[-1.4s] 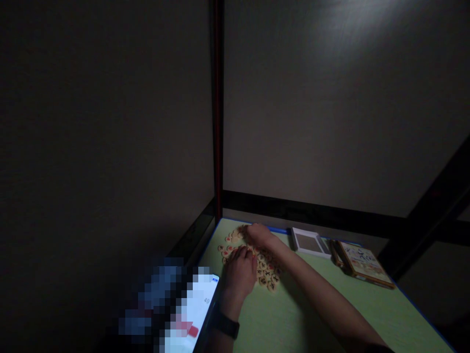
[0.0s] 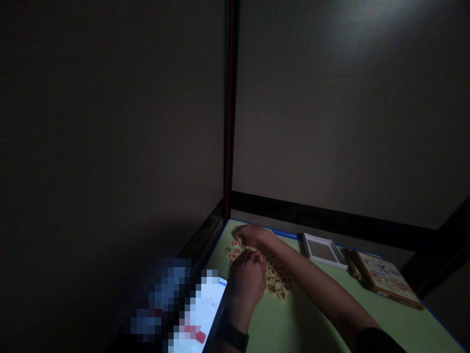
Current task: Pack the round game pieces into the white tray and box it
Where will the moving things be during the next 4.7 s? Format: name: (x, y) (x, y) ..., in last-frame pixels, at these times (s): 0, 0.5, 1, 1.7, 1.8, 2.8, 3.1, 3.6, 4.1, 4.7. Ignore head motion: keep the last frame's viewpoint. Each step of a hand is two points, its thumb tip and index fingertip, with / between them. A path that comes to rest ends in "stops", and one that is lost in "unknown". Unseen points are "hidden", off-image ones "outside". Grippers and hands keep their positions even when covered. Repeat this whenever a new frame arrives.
left hand: (261, 261)/(261, 263) (261, 261)/(261, 263) (262, 262)/(262, 263) (262, 262)/(262, 264) (262, 262)/(261, 264) (242, 255)/(245, 258) (240, 264)/(243, 266) stops
right hand: (244, 247)/(237, 243) (243, 248)/(236, 246) (243, 237)/(237, 237) (245, 241)/(244, 243) (246, 240)/(245, 242) (252, 246)/(246, 247) (247, 247)/(245, 248) (248, 246)/(244, 248) unknown

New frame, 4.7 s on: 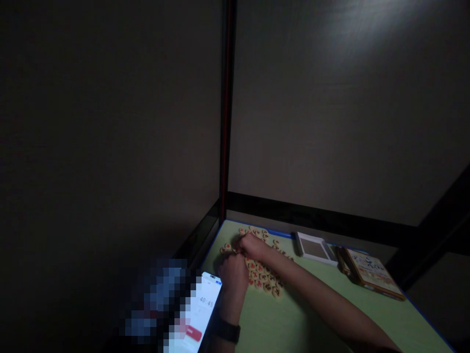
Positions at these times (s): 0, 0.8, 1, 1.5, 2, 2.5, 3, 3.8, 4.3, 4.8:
left hand: (237, 261)/(240, 265) (222, 228)/(225, 230) (227, 228)/(231, 228) (239, 236)/(243, 235) (236, 237)/(241, 235) (244, 230)/(250, 229) (238, 234)/(241, 234) (261, 242)/(263, 246) (248, 231)/(251, 230) (244, 234)/(249, 234)
right hand: (241, 250)/(239, 255) (245, 240)/(239, 240) (245, 245)/(240, 245) (250, 247)/(242, 249) (262, 237)/(254, 236) (265, 241)/(259, 244) (252, 236)/(246, 236) (280, 244)/(279, 245) (260, 230)/(253, 228) (259, 232)/(251, 231)

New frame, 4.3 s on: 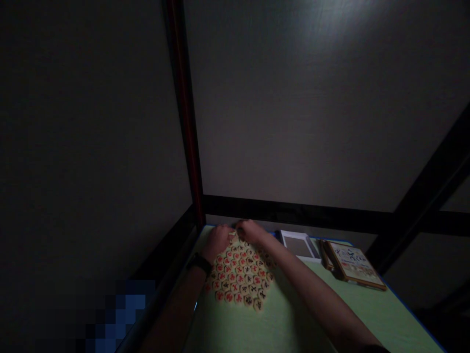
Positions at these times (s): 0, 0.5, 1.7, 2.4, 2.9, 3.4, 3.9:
right hand: (242, 233)/(235, 232) (242, 235)/(233, 235) (244, 240)/(239, 240) (227, 238)/(219, 234) (226, 234)/(222, 235) (242, 233)/(233, 230) (267, 236)/(261, 236)

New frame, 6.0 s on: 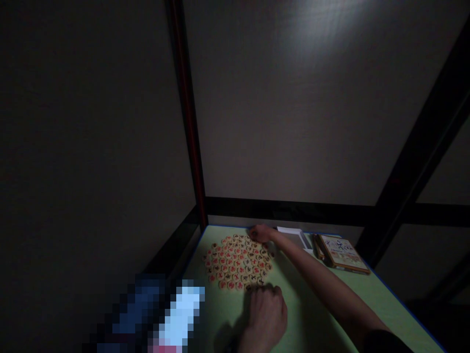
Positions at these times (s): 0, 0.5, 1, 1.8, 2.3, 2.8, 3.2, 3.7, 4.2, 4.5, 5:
white cardboard tray: (292, 237) (292, 237) (296, 241) (302, 321) (302, 333) outside outside outside stops
left hand: (278, 301)/(278, 299) (297, 296)/(293, 282) (286, 274)/(278, 259) (256, 295)/(251, 280) (257, 286)/(256, 283) (287, 298)/(278, 301) (292, 320)/(290, 314) (288, 305)/(284, 315) (286, 301)/(283, 309) stops
right hand: (255, 237)/(252, 241) (295, 250)/(290, 246) (298, 253)/(293, 253) (316, 315)/(306, 286) (308, 342)/(296, 303) (310, 326)/(301, 304) (311, 314)/(303, 304) (292, 267)/(286, 267) (265, 247)/(263, 245) (268, 247)/(262, 238) (269, 247)/(261, 239)

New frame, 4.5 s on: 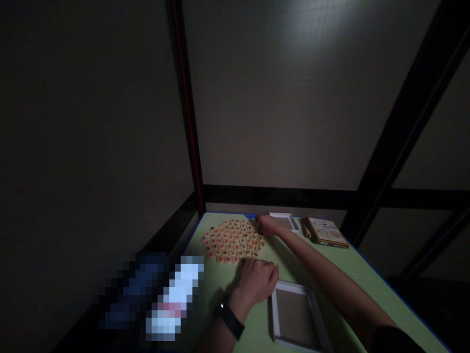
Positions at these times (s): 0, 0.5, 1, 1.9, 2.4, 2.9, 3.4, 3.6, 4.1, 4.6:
round wooden game piece: hidden hidden (273, 243) (272, 288) (276, 291) (276, 287) (275, 287) (275, 287) hidden hidden
round wooden game piece: hidden hidden hidden hidden hidden hidden (253, 216) (268, 228) (275, 288) (273, 289)
left hand: (275, 268)/(273, 277) (274, 268)/(273, 277) (269, 268)/(269, 273) (267, 270)/(269, 287) (270, 276)/(270, 284) (279, 297)/(276, 281) (277, 298)/(276, 281) (276, 294)/(275, 282) (265, 273)/(267, 289) (265, 275)/(268, 289)
right hand: (261, 230)/(256, 222) (262, 229)/(255, 223) (278, 249)/(270, 246) (277, 290)/(270, 291) (280, 282)/(277, 283) (253, 226)/(251, 222) (257, 224)/(251, 219) (270, 232)/(265, 228) (279, 295)/(274, 293) (275, 297)/(273, 290)

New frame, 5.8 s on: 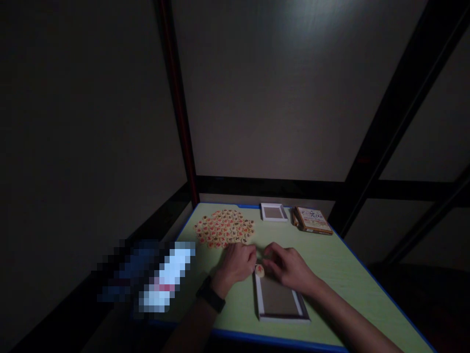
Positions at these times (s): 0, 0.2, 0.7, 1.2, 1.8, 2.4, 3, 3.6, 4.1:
left hand: (252, 253)/(253, 261) (251, 251)/(253, 256) (223, 235)/(223, 235) (205, 219)/(208, 219) (205, 221)/(212, 218) (212, 211)/(214, 210) stops
right hand: (265, 260)/(264, 258) (271, 249)/(268, 247) (287, 249)/(271, 230) (291, 249)/(279, 237) (289, 247)/(278, 240) stops

